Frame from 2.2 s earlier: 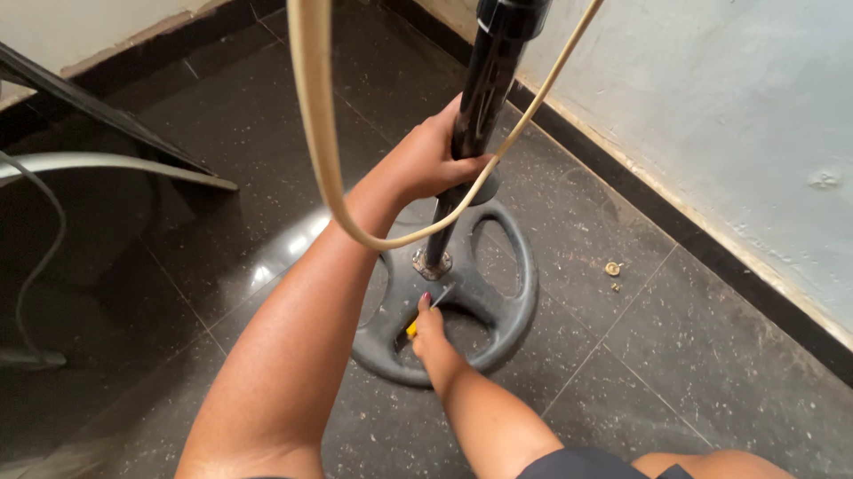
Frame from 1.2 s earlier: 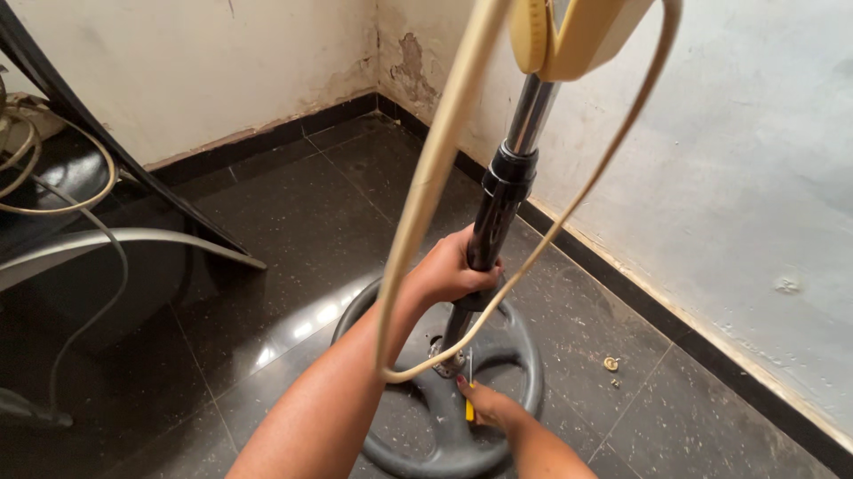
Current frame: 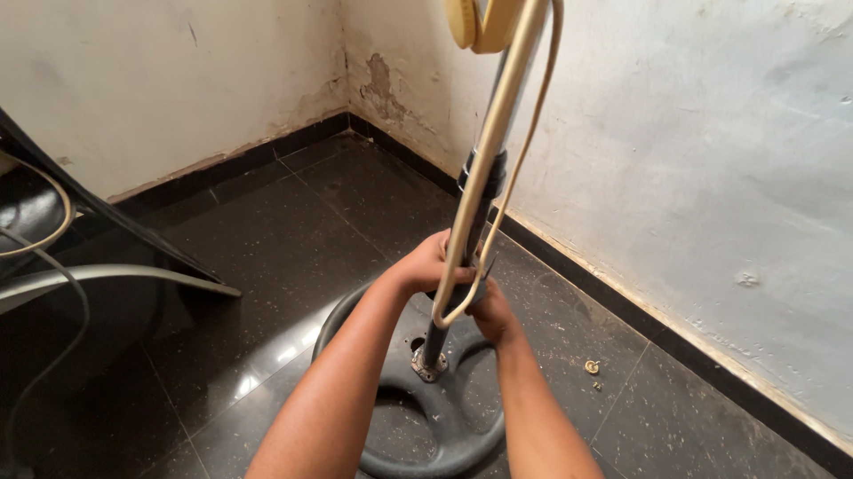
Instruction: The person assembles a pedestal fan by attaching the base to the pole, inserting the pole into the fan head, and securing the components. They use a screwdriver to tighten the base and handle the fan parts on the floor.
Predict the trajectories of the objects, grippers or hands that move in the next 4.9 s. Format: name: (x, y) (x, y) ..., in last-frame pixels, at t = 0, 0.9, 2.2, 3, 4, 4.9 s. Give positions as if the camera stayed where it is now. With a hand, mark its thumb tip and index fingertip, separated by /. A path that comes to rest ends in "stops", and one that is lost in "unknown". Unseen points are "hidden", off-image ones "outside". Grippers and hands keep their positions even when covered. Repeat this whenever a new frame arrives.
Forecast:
pedestal fan pole with cord: (472, 224) (450, 212) (471, 190) (447, 191) (466, 185) (471, 181)
yellow-handled screwdriver: hidden (470, 286) (443, 389) (460, 386) (434, 364) (434, 325)
round gray fan base: (420, 373) (420, 373) (417, 350) (416, 354) (395, 342) (395, 342)
left hand: (477, 277)/(479, 256) (446, 258)/(436, 217) (472, 217)/(476, 204) (458, 217)/(459, 200) (475, 214)/(472, 205) (487, 210)/(483, 188)
right hand: (458, 291)/(455, 282) (443, 280)/(439, 253) (425, 406)/(469, 367) (452, 412)/(465, 352) (444, 376)/(443, 372) (429, 338)/(428, 329)

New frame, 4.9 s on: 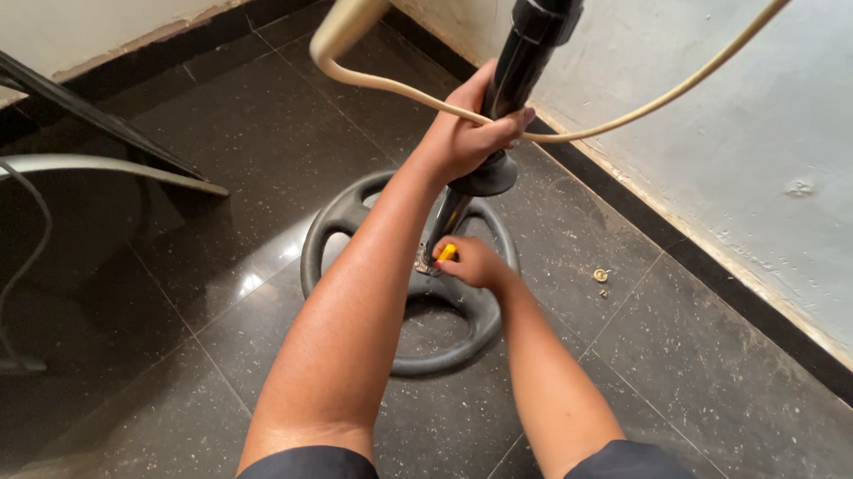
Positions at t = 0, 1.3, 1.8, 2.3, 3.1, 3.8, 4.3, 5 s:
left hand: (533, 120)/(529, 90) (535, 117)/(529, 91) (533, 116)/(527, 88) (532, 114)/(530, 78) (530, 114)/(525, 79) (531, 117)/(528, 72) (531, 119)/(529, 72) (529, 119)/(525, 80)
right hand: (440, 267)/(438, 258) (426, 263)/(428, 254) (413, 262)/(424, 272) (395, 255)/(395, 251) (401, 254)/(396, 248) (408, 259)/(391, 244) (379, 259)/(381, 252) (392, 258)/(383, 244)

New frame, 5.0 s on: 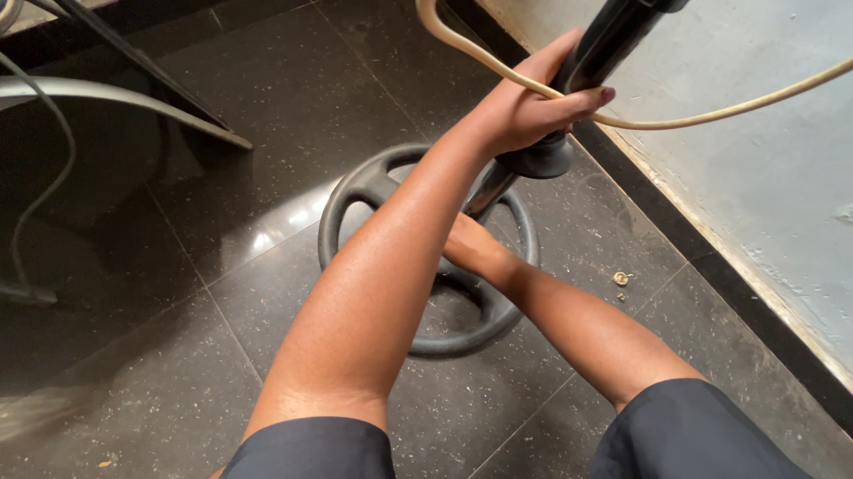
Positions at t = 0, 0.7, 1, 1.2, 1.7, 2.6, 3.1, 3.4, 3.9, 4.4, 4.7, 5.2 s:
pedestal fan pole with cord: (593, 57) (580, 58) (572, 66) (573, 58) (581, 52) (569, 69) (564, 56) (557, 55) (578, 54) (583, 64) (579, 64) (588, 70)
yellow-handled screwdriver: hidden hidden (463, 240) (461, 244) (459, 233) (462, 254) (463, 248) (469, 256) (474, 261) (482, 245) (471, 253) (465, 253)
left hand: (609, 100)/(610, 54) (599, 102)/(603, 55) (592, 103)/(601, 51) (587, 102)/(596, 55) (592, 103)/(589, 75) (580, 117)/(578, 91) (581, 104)/(573, 82) (580, 96)/(569, 74) (591, 106)/(584, 83) (590, 115)/(599, 78) (585, 114)/(596, 79) (600, 116)/(606, 81)
right hand: (419, 231)/(410, 215) (448, 251)/(441, 234) (462, 246)/(463, 234) (466, 249)/(456, 233) (455, 239)/(454, 229) (461, 257)/(468, 248) (485, 261)/(464, 250) (467, 265)/(470, 255) (471, 263)/(469, 257) (475, 232)/(476, 246) (465, 254)/(459, 246) (458, 256)/(456, 246)

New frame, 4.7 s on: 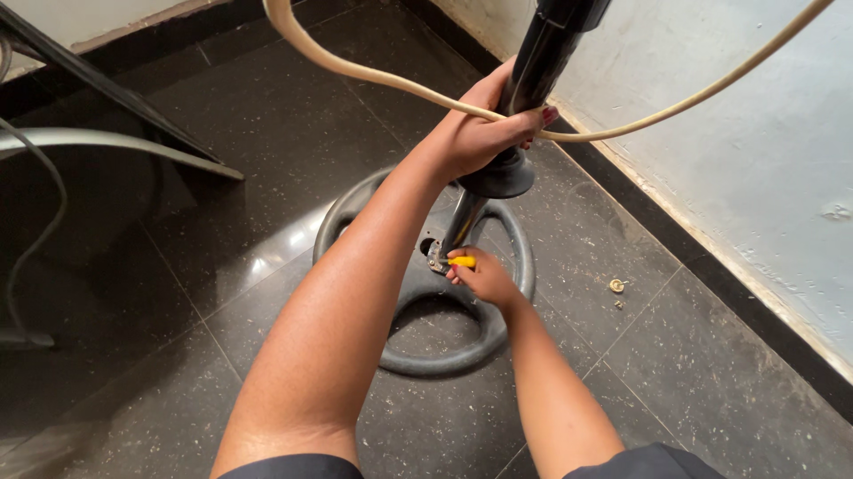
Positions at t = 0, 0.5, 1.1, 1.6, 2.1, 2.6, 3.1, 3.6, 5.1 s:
yellow-handled screwdriver: (460, 262) (454, 263) (442, 258) hidden hidden hidden hidden hidden hidden
left hand: (546, 120)/(554, 85) (560, 121)/(563, 87) (564, 125)/(571, 84) (552, 117)/(555, 85) (557, 114)/(557, 83) (560, 113)/(563, 74) (556, 111)/(556, 79) (550, 110)/(550, 79) (556, 113)/(556, 80)
right hand: (454, 264)/(448, 256) (447, 266)/(445, 257) (437, 263)/(433, 253) (428, 255)/(436, 264) (446, 250)/(446, 256) (447, 252)/(445, 257) (450, 254)/(446, 257) (436, 254)/(439, 257) (414, 244)/(400, 238)

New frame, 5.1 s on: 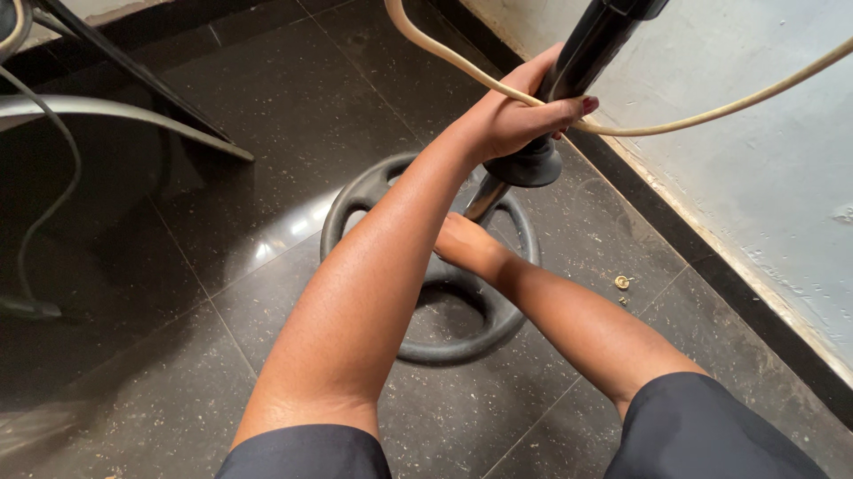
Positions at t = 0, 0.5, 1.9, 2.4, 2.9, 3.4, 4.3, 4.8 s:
right hand: (431, 236)/(416, 229) (415, 237)/(407, 224) (431, 253)/(429, 247) (412, 241)/(398, 222) (424, 247)/(420, 245) (429, 251)/(432, 253) (407, 242)/(394, 221) (392, 238)/(387, 222)

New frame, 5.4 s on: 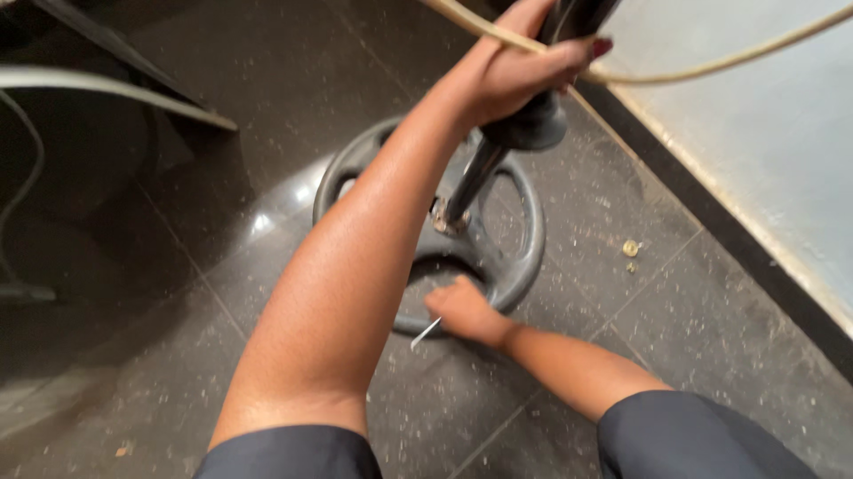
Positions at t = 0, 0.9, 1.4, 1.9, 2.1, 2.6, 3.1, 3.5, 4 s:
pedestal fan pole with cord: (560, 33) (592, 22) (567, 10) outside outside outside outside outside hidden
yellow-handled screwdriver: (429, 329) (438, 234) (621, 253) (623, 281) (622, 287) (740, 304) stops
left hand: (606, 50)/(600, 30) (610, 66)/(611, 27) (579, 28)/(574, 5) (579, 13)/(556, 8) (581, 13)/(568, 5) (561, 33)/(548, 14) (563, 42)/(560, 19) (582, 24)/outside unknown
right hand: (440, 312)/(437, 310) (439, 232)/(438, 225) (596, 258)/(598, 257) (611, 284)/(611, 279) (601, 298)/(623, 285) unknown

